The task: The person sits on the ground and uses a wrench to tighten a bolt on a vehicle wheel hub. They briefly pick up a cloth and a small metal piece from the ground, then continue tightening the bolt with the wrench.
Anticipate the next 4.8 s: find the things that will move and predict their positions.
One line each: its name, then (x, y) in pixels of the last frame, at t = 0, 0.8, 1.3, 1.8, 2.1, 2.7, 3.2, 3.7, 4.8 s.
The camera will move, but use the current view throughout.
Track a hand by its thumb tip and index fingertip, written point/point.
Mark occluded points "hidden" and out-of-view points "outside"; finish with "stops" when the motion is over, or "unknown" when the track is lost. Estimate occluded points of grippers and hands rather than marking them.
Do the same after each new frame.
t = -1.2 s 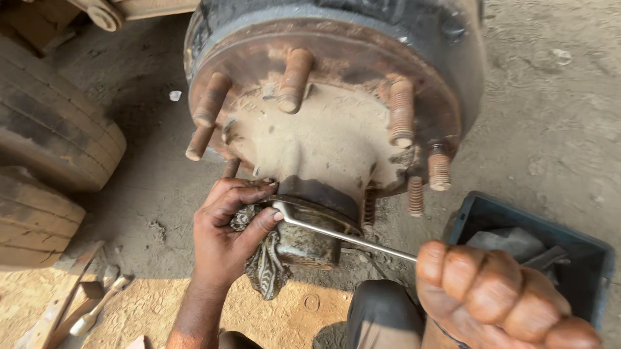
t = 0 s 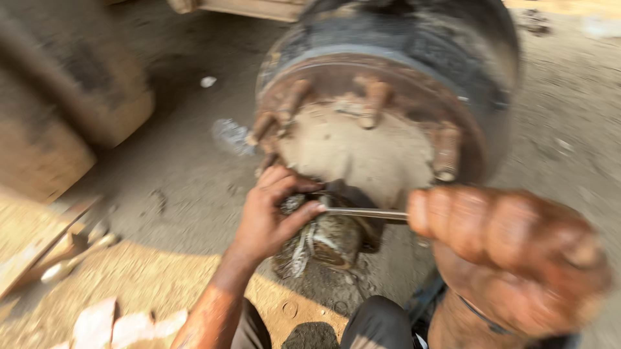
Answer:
long silver ring wrench: (398, 215) (442, 276) (452, 290) (408, 248) (300, 210) (396, 239) (350, 156) (288, 147) (386, 207)
dirty patterned cloth rag: (294, 242) (312, 229) (262, 255) (289, 249) (283, 251) (287, 246) (282, 247) stops
left hand: (321, 209)/(314, 188) (375, 223)/(368, 191) (284, 209)/(276, 181) (307, 213)/(309, 182) (318, 209)/(317, 191) (317, 203)/(312, 175) (316, 199)/(311, 172) (313, 201)/(309, 174) (306, 203)/(303, 177)

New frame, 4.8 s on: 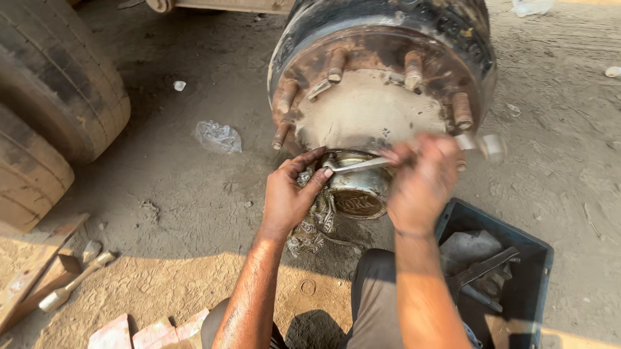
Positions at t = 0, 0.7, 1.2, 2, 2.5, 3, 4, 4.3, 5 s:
long silver ring wrench: (408, 157) (359, 145) (342, 149) (404, 173) (396, 176) (400, 176) (409, 179) (357, 138) (399, 148)
dirty patterned cloth rag: (310, 215) (299, 211) (296, 213) (302, 214) (298, 214) (299, 214) (295, 216) (301, 217) (300, 211)
left hand: (327, 173)/(319, 152) (326, 178)/(317, 160) (317, 180)/(310, 161) (317, 175)/(310, 154) (314, 176)/(308, 155) (321, 176)/(315, 155) stops
right hand: (426, 140)/(414, 147) (366, 150)/(346, 155) (329, 136)/(313, 146) (434, 158)/(401, 159) (433, 163)/(401, 171) (449, 168)/(414, 173) (461, 165)/(421, 177) (330, 126)/(329, 113) (404, 123)/(380, 133)

